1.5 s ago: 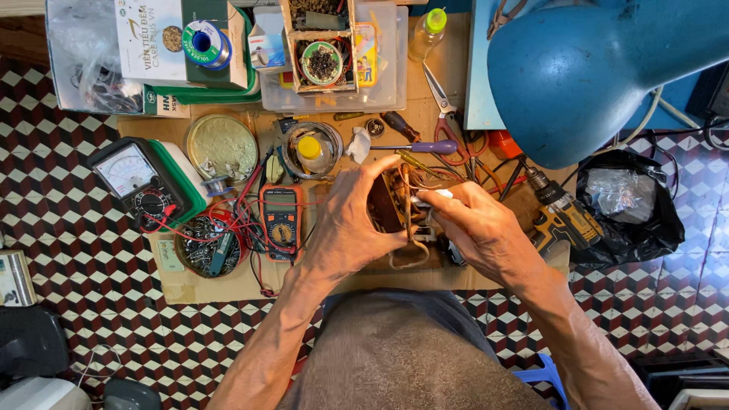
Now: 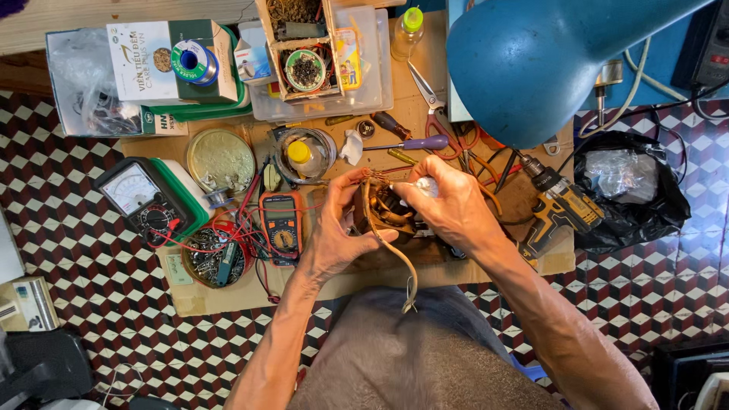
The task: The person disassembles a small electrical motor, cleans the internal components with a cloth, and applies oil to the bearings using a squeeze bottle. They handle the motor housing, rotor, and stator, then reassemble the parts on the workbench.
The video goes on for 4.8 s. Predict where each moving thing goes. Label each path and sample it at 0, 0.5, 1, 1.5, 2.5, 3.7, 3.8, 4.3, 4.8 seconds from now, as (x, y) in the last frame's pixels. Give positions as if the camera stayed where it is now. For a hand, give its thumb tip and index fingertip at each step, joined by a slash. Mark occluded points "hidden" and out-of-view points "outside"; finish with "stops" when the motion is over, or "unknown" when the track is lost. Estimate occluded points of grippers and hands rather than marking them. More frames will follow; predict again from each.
motor stator with copper windings and cord: (384, 208) (383, 210) (371, 211) (337, 223) (317, 282) (407, 193) (405, 192) (406, 197) (412, 203)
crumpled white cleaning cloth: (426, 187) (418, 208) (441, 213) (434, 224) (400, 153) stops
left hand: (394, 241)/(366, 172) (399, 246)/(367, 173) (379, 252)/(352, 185) (347, 260)/(321, 196) (326, 338)/(271, 228) (412, 236)/(378, 166) (414, 233)/(378, 163) (409, 230)/(381, 171) (414, 234)/(390, 176)
right hand: (399, 189)/(415, 187) (395, 211)/(392, 199) (447, 200)/(438, 198) (430, 210)/(422, 201) (331, 324)/(322, 236) (439, 180)/(394, 183) (438, 181)/(389, 187) (438, 185)/(389, 190) (446, 192)/(398, 193)

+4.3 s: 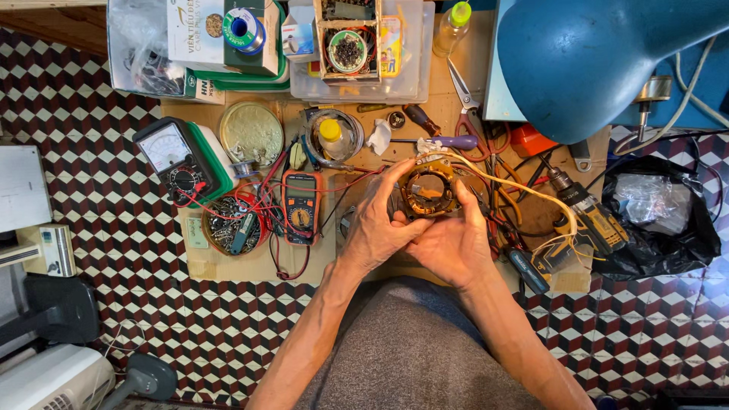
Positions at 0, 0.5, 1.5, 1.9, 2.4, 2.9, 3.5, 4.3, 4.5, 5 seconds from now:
motor stator with copper windings and cord: (429, 190) (434, 197) (441, 197) (409, 199) (384, 201) (382, 198) (429, 175) (450, 166) stops
left hand: (428, 223)/(409, 160) (432, 228)/(417, 166) (438, 229)/(423, 163) (418, 232)/(391, 164) (405, 221)/(361, 171) (402, 219)/(358, 167) (429, 200)/(419, 135) (450, 189)/(435, 126) (451, 189)/(433, 125) (446, 192)/(427, 125)
right hand: (462, 183)/(412, 182) (470, 191)/(421, 187) (472, 193)/(423, 190) (437, 177)/(392, 210) (402, 172)/(380, 226) (398, 169)/(374, 221) (456, 171)/(411, 161) (480, 167)/(435, 153) (479, 167)/(432, 153) (474, 166)/(427, 156)

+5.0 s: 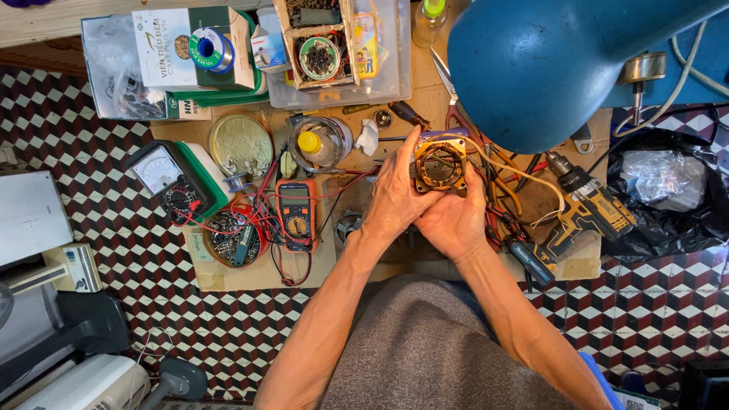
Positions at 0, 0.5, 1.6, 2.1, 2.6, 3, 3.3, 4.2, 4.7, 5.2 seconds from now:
motor stator with copper windings and cord: (440, 166) (437, 167) (394, 201) (389, 194) (394, 191) (393, 193) (394, 191) (366, 301) (368, 277) (414, 327)
left hand: (443, 193)/(416, 125) (442, 194)/(417, 129) (390, 229)/(378, 164) (396, 220)/(367, 172) (401, 216)/(370, 172) (402, 220)/(370, 176) (405, 217)/(371, 175) (371, 319)/(330, 282) (333, 289)/(314, 260) (371, 234)/(352, 204)
right hand: (470, 164)/(421, 155) (468, 164)/(422, 154) (409, 169)/(405, 223) (401, 155)/(408, 209) (416, 149)/(410, 203) (419, 150)/(414, 208) (421, 150)/(421, 210) (411, 219)/(372, 238) (397, 268)/(389, 232) (458, 332)/(454, 286)

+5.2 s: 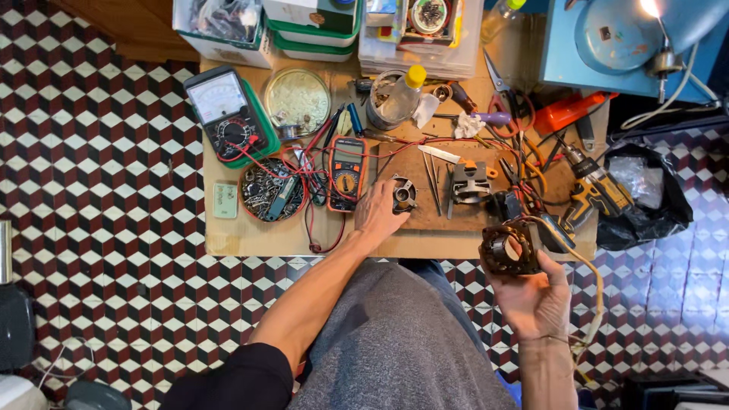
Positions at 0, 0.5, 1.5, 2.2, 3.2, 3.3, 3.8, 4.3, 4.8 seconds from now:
motor stator with copper windings and cord: (509, 248) (526, 246) (404, 197) (399, 183) (427, 200) stops
round metal motor end cap: (401, 195) (403, 190) (328, 200) (286, 195) (414, 164) (432, 166) (461, 145) (437, 130) (425, 119)
oil squeeze bottle with green cap: (500, 19) (500, 19) (500, 19) (500, 19) (500, 19) (500, 19) (500, 19) (489, 7) (513, 63)
left hand: (406, 214)/(391, 183) (406, 197)/(398, 180) (303, 203)/(321, 197) (261, 199)/(278, 191) (387, 164)/(410, 151) (400, 166)/(423, 153) (417, 150)/(434, 127) (394, 138)/(432, 120) (386, 132)/(413, 112)
right hand: (542, 254)/(518, 231) (557, 251)/(528, 229) (412, 193)/(418, 184) (403, 182)/(420, 179) (496, 171)/(488, 156) (509, 155)/(487, 160) (510, 52)/(483, 61) (503, 5)/(467, 26) (510, 63)/(497, 71)

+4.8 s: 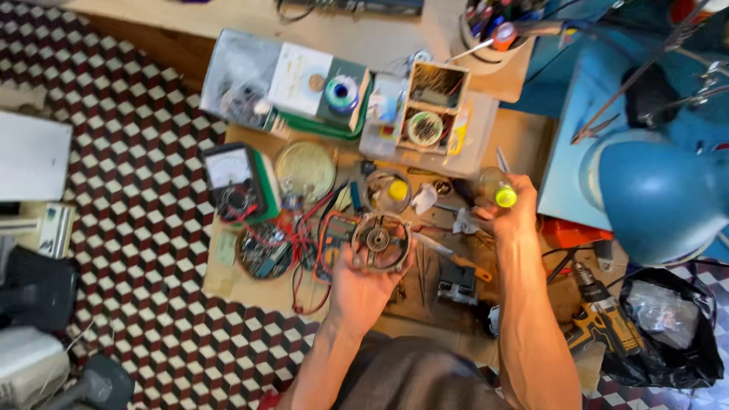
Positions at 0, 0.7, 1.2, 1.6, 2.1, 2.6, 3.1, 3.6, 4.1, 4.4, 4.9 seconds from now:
round metal motor end cap: (379, 241) (405, 275) (421, 286) (426, 291) (423, 285) (416, 282) (413, 284) (410, 283) (408, 283) (406, 286) (408, 295)
oil squeeze bottle with green cap: (494, 190) (543, 289) (527, 293) (520, 288) (515, 291) (511, 296) (504, 295) stops
left hand: (353, 236)/(380, 224) (371, 264)/(402, 255) (392, 276)/(417, 268) (394, 281)/(419, 272) (390, 278)/(414, 267) (380, 276)/(409, 263) (378, 278)/(414, 263) (373, 278)/(412, 262) (368, 277)/(411, 265) (367, 277)/(411, 267) (371, 282)/(412, 275)
right hand: (510, 175)/(496, 179) (525, 318)/(528, 287) (491, 322)/(526, 303) (485, 316)/(518, 295) (479, 321)/(513, 299) (471, 326)/(505, 305) (465, 326)/(501, 303) stops

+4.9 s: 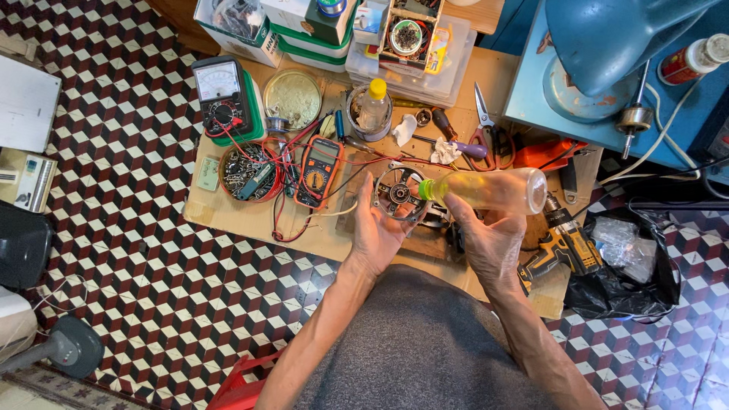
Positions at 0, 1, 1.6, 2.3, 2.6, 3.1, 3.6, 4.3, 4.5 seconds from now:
right hand: (452, 199)/(480, 177) (447, 201)/(474, 177) (444, 201)/(466, 180) (439, 206)/(464, 184) (441, 205)/(465, 184) (445, 206)/(468, 183) (443, 207)/(468, 185) (450, 199)/(475, 178) (449, 201)/(474, 180)

